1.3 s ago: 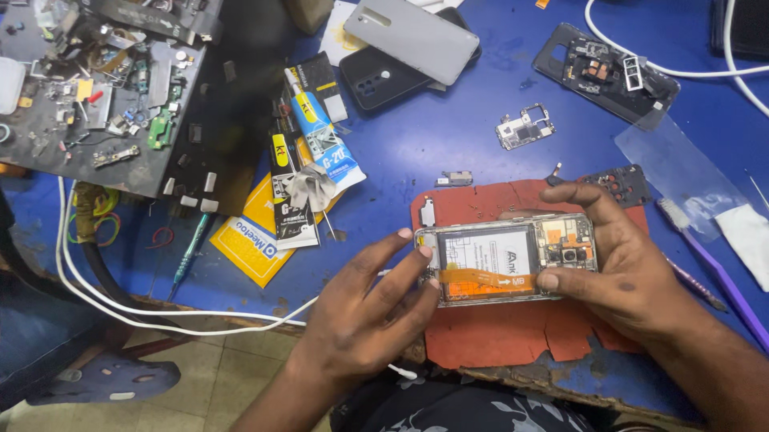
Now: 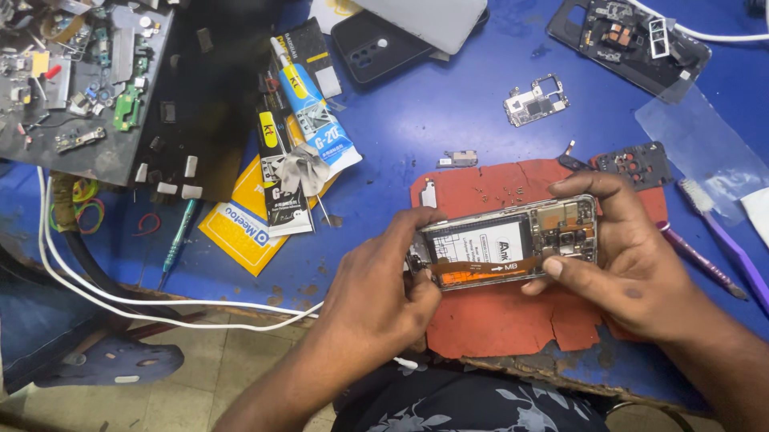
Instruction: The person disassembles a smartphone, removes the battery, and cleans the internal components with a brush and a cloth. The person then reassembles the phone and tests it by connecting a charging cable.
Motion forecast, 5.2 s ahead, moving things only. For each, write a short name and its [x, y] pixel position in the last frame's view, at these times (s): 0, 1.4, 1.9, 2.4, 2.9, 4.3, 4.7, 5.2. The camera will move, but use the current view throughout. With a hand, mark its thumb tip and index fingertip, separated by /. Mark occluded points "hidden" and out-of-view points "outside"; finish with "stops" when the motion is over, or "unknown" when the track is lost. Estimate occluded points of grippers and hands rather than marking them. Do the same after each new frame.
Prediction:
opened smartphone with exposed battery: [505, 247] [505, 247] [506, 246] [504, 247] [504, 250] [515, 246] [517, 257] [507, 271]
white charging cable: [192, 325] [214, 320] [215, 321] [214, 321] [214, 318] [196, 325] stops
left hand: [422, 276]/[428, 215] [426, 277]/[439, 222] [426, 278]/[438, 223] [425, 277]/[438, 222] [422, 276]/[436, 228] [424, 282]/[435, 254] [421, 286]/[425, 256] [414, 300]/[424, 268]
right hand: [552, 260]/[555, 190] [541, 264]/[554, 202] [541, 264]/[554, 202] [546, 266]/[553, 203] [542, 260]/[553, 204] [579, 263]/[547, 186] [570, 292]/[546, 226] [565, 283]/[546, 248]

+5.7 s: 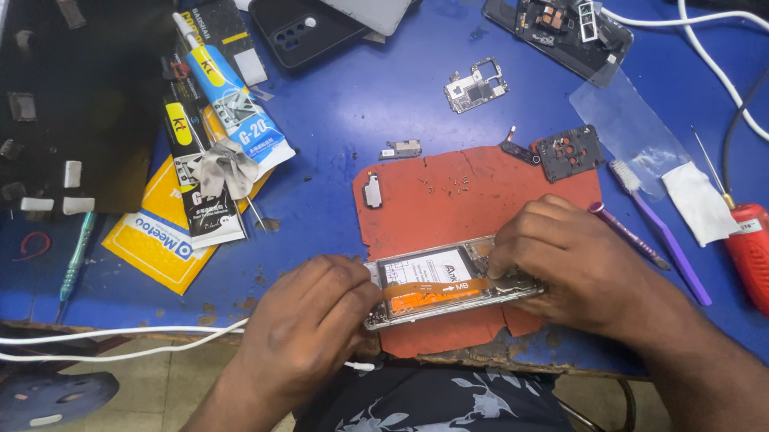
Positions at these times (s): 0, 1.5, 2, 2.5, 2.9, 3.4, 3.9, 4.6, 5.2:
opened smartphone with exposed battery: [452, 282] [443, 259] [445, 254] [448, 257] stops
white charging cable: [118, 358] [70, 392] [65, 404] [63, 409] [64, 408] stops
left hand: [361, 331]/[372, 289] [353, 288]/[351, 263] [360, 279]/[354, 259] [367, 279]/[358, 258] stops
right hand: [498, 301]/[499, 270] [499, 266]/[495, 246] [497, 263]/[494, 242] [491, 265]/[495, 244] [490, 265]/[497, 243] [491, 266]/[496, 247] stops

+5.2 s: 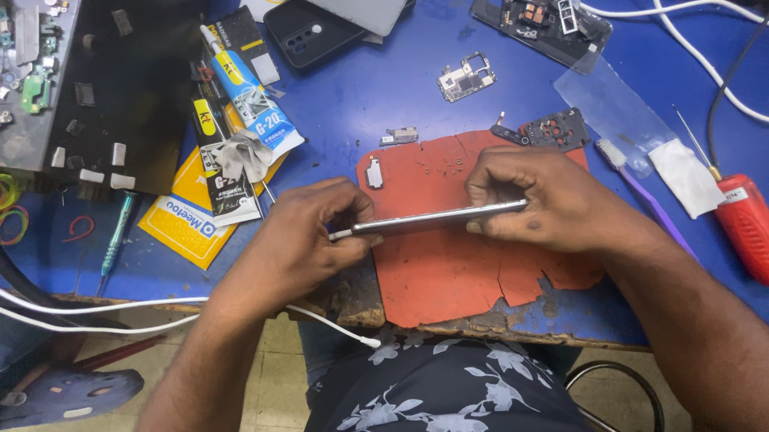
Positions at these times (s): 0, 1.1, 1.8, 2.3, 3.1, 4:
opened smartphone with exposed battery: [440, 217] [432, 204] [436, 234] [439, 237] [437, 237] [431, 237]
white charging cable: [111, 330] [116, 329] [130, 330] [135, 325] stops
left hand: [367, 240]/[359, 221] [375, 229]/[358, 211] [361, 260]/[358, 238] [358, 269]/[361, 245] [359, 269]/[362, 247] [363, 273]/[361, 246]
right hand: [478, 231]/[486, 210] [513, 170]/[493, 169] [487, 240]/[482, 213] [500, 245]/[501, 225] [499, 242]/[507, 224] [492, 235]/[505, 220]

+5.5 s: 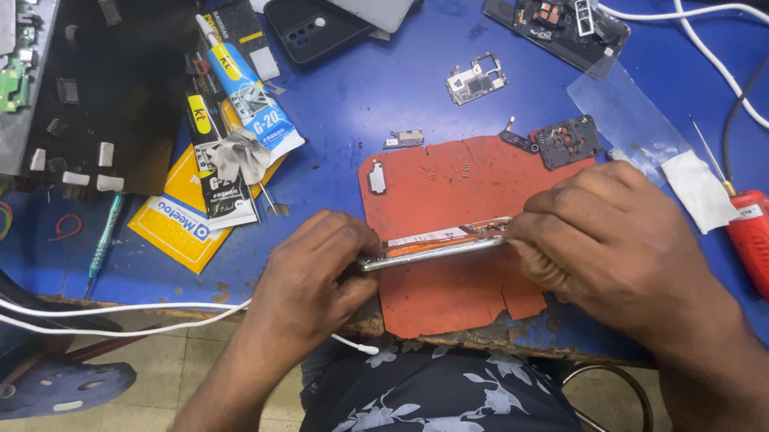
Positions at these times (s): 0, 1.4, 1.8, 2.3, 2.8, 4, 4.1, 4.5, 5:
opened smartphone with exposed battery: [442, 246] [447, 266] [447, 266] [449, 267] [448, 268] [443, 264] [444, 264] [443, 264] [453, 260]
white charging cable: [130, 334] [135, 331] [136, 328] [144, 326] [135, 331] [152, 311] [153, 310] [150, 312] [142, 324]
left hand: [371, 276]/[368, 251] [368, 305]/[373, 277] [365, 305]/[368, 279] [369, 303]/[372, 278] [372, 306]/[374, 279] [377, 306]/[377, 283] [377, 306]/[378, 282] [376, 310]/[379, 281] [367, 293]/[377, 267]
right hand: [512, 244]/[522, 229] [496, 280]/[489, 250] [503, 278]/[499, 250] [504, 285]/[496, 255] [505, 287]/[497, 256] [500, 274]/[498, 256] [501, 274]/[499, 256] [504, 274]/[496, 254] [498, 270]/[498, 245]

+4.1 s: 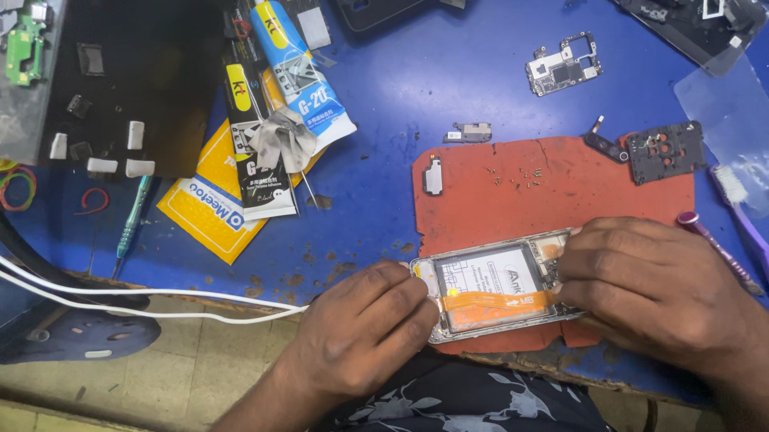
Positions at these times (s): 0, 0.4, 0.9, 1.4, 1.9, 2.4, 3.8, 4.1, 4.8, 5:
opened smartphone with exposed battery: [505, 287] [504, 285] [517, 283] [517, 273] [517, 270] [519, 265] [516, 271] stops
white charging cable: [174, 316] [171, 317] [163, 335] [150, 364] [149, 373] [151, 370] [146, 364] [175, 366] [203, 363] [206, 356]
left hand: [423, 326]/[428, 301] [421, 330]/[428, 299] [411, 308]/[430, 286] [406, 290]/[414, 273] [417, 291]/[416, 273] [421, 288]/[416, 272] [411, 288]/[413, 270] stops
right hand: [568, 303]/[571, 284] [571, 303]/[568, 281] [564, 298]/[572, 272] [570, 282]/[578, 254] [567, 277]/[578, 250] [572, 270]/[582, 250] [569, 283]/[581, 255] [578, 289]/[588, 259] stops

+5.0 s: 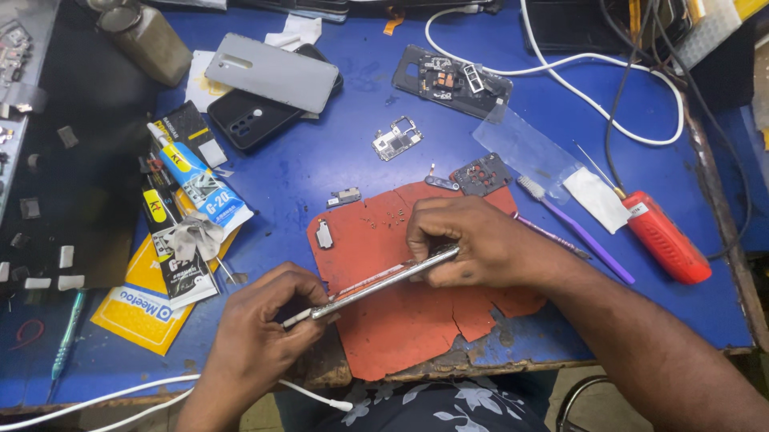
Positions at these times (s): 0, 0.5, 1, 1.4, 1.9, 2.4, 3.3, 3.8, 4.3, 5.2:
opened smartphone with exposed battery: [386, 281] [385, 282] [384, 282] [385, 282] [386, 282] [385, 283] [366, 255] [367, 244] [325, 217] [347, 217]
white charging cable: [130, 418] [144, 414] [143, 414] [142, 414] [143, 415] [136, 421] outside outside outside outside
left hand: [316, 321]/[314, 300] [318, 322]/[315, 302] [319, 322]/[316, 302] [317, 323]/[315, 302] [319, 323]/[315, 301] [317, 323]/[314, 302] [319, 286]/[305, 263] [330, 290]/[321, 280] [295, 278]/[296, 259] [308, 349]/[248, 279]
right hand: [434, 278]/[429, 255] [435, 278]/[431, 257] [436, 278]/[431, 257] [435, 277]/[430, 257] [435, 278]/[430, 256] [434, 279]/[429, 257] [426, 236]/[406, 215] [435, 240]/[415, 182] [332, 251]/[323, 243] [351, 264]/[346, 230]

